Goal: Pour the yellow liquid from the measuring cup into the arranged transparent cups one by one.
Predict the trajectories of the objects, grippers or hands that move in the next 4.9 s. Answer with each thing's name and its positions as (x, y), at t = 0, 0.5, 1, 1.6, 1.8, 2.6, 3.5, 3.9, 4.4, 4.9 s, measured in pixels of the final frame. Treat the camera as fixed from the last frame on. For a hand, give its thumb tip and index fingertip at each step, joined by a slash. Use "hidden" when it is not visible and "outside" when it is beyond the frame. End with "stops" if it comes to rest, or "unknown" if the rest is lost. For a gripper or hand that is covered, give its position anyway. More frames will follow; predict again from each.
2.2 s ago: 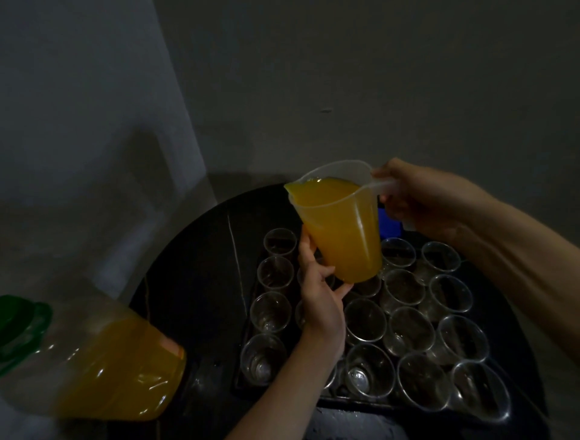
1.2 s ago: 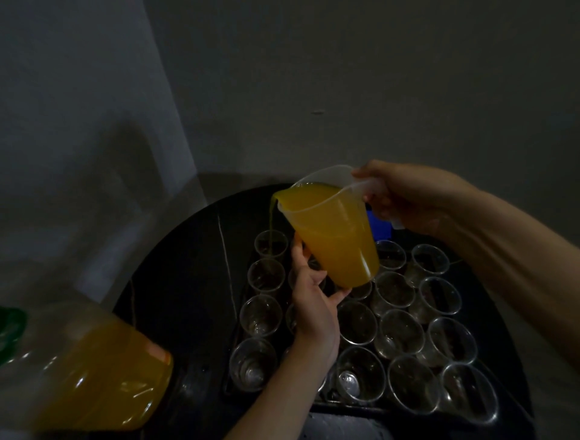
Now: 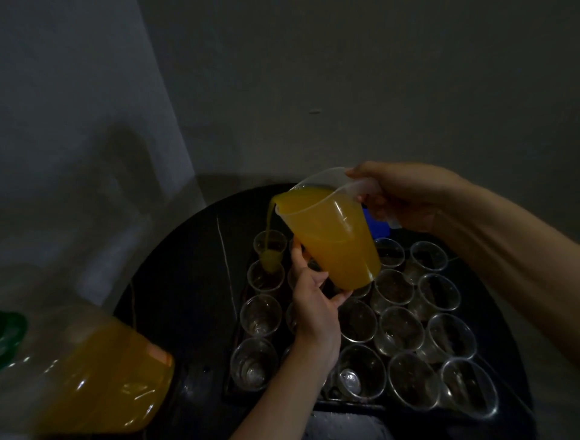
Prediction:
clear plastic measuring jug: (332, 228) (329, 228) (330, 229) (333, 228) (333, 228) (322, 227) (332, 265) (331, 266) (329, 272) (327, 271)
left hand: (329, 269)/(307, 228) (327, 271)/(304, 229) (326, 268)/(305, 231) (324, 269)/(305, 232) (324, 269)/(305, 231) (312, 271)/(293, 222) (322, 312)/(302, 259) (324, 320)/(298, 258) (323, 323)/(297, 261) (325, 327)/(297, 265)
right hand: (344, 172)/(347, 187) (338, 173)/(341, 187) (337, 170)/(336, 187) (340, 170)/(343, 187) (340, 170)/(343, 187) (346, 170)/(350, 184) (359, 202)/(367, 220) (357, 205)/(361, 219) (349, 210)/(359, 228) (341, 209)/(348, 230)

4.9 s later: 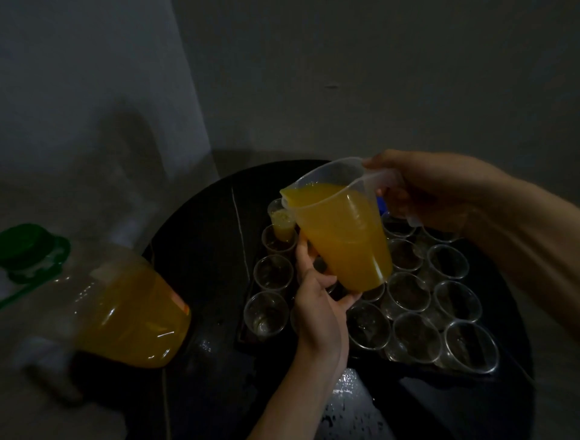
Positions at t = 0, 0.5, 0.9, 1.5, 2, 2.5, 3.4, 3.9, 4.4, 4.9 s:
right hand: (359, 163)/(366, 183) (352, 161)/(346, 178) (352, 160)/(355, 183) (353, 163)/(356, 183) (359, 163)/(364, 183) (357, 160)/(358, 182) (356, 163)/(365, 184) (355, 167)/(357, 184) stops

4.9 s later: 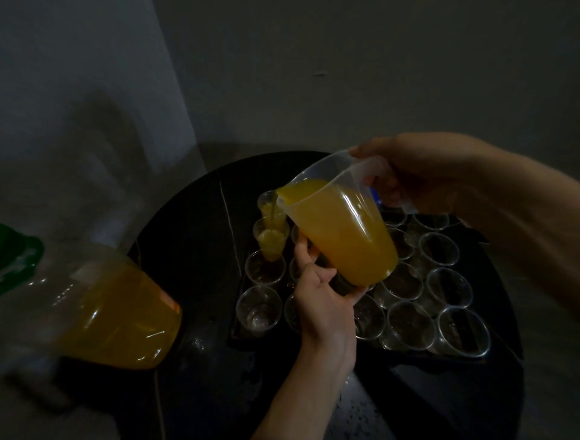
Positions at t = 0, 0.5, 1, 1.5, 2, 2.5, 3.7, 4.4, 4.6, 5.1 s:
clear plastic measuring jug: (342, 218) (339, 216) (338, 216) (338, 214) (337, 214) (335, 218) (337, 261) stops
left hand: (336, 262)/(313, 218) (335, 263)/(310, 218) (335, 263)/(312, 216) (333, 261)/(311, 216) (333, 261)/(311, 216) (331, 269)/(308, 219) (340, 320)/(303, 258) (338, 319)/(310, 260) (340, 318)/(310, 259) (341, 319)/(313, 263)
right hand: (347, 153)/(352, 172) (343, 151)/(347, 169) (344, 152)/(344, 170) (341, 150)/(344, 169) (343, 151)/(349, 170) (357, 157)/(366, 176) (363, 191)/(369, 216) (353, 198)/(359, 217) (351, 192)/(351, 213) (347, 195)/(353, 218)

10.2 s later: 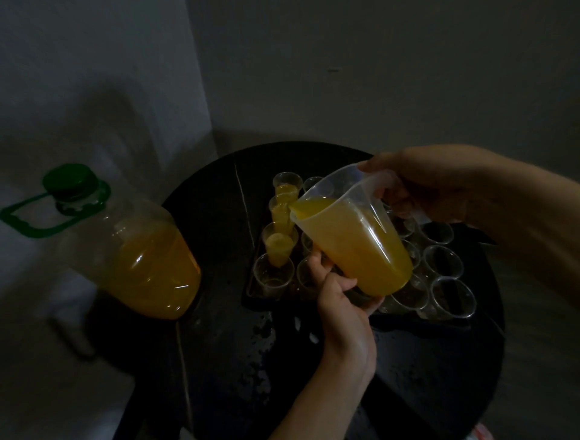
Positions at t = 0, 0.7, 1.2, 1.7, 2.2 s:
clear plastic measuring jug: (353, 230) (354, 230) (352, 229) (345, 247) (348, 265)
left hand: (356, 275)/(333, 229) (354, 275)/(330, 229) (361, 281)/(327, 232) (361, 308)/(318, 252) (363, 331)/(324, 271)
right hand: (357, 167)/(356, 188) (356, 167)/(358, 190) (364, 172)/(374, 192) (359, 187)/(374, 202) (360, 207)/(366, 228)

